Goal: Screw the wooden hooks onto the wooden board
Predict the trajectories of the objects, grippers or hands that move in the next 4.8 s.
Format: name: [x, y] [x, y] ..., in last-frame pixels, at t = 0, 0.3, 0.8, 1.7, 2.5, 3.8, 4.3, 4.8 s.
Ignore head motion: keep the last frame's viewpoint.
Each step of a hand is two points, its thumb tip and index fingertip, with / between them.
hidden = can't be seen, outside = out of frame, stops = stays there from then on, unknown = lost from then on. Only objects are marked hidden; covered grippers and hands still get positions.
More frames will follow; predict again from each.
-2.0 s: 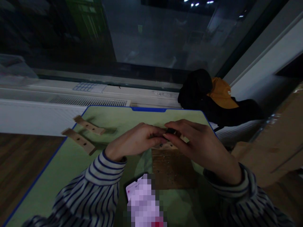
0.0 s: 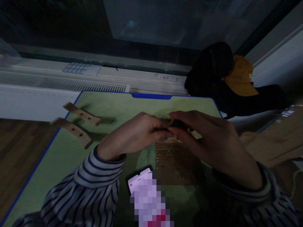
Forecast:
right hand: [175, 133]/[171, 116] [177, 135]/[173, 114] [177, 134]/[176, 120] [180, 136]/[174, 122] [179, 137]/[176, 123] [179, 138]/[173, 123] stops

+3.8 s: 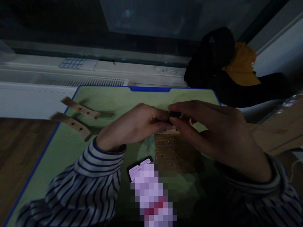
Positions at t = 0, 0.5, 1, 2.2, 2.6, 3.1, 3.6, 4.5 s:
left hand: [170, 126]/[171, 129] [171, 126]/[170, 127] [172, 126]/[171, 127] [172, 126]/[169, 123] [171, 126]/[169, 126] [171, 126]/[171, 126] [174, 128]/[170, 125] [171, 127]/[170, 128]
right hand: [177, 125]/[171, 110] [176, 125]/[171, 110] [176, 126]/[170, 110] [182, 122]/[174, 113] [180, 124]/[175, 112] [178, 124]/[177, 112] [184, 125]/[174, 112] [182, 126]/[178, 113]

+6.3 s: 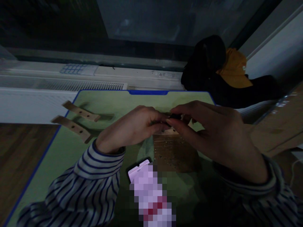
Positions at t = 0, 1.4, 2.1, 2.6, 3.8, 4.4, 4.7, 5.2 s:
right hand: [174, 124]/[173, 114] [175, 123]/[175, 115] [178, 127]/[169, 112] [175, 126]/[170, 115] [178, 124]/[171, 117] [175, 123]/[180, 117] [176, 127]/[170, 109] [174, 125]/[171, 114]

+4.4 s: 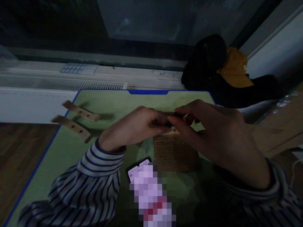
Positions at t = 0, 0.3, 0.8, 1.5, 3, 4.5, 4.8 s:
right hand: [175, 123]/[180, 116] [176, 127]/[170, 109] [174, 125]/[171, 114] [178, 127]/[169, 113] [179, 127]/[169, 116] stops

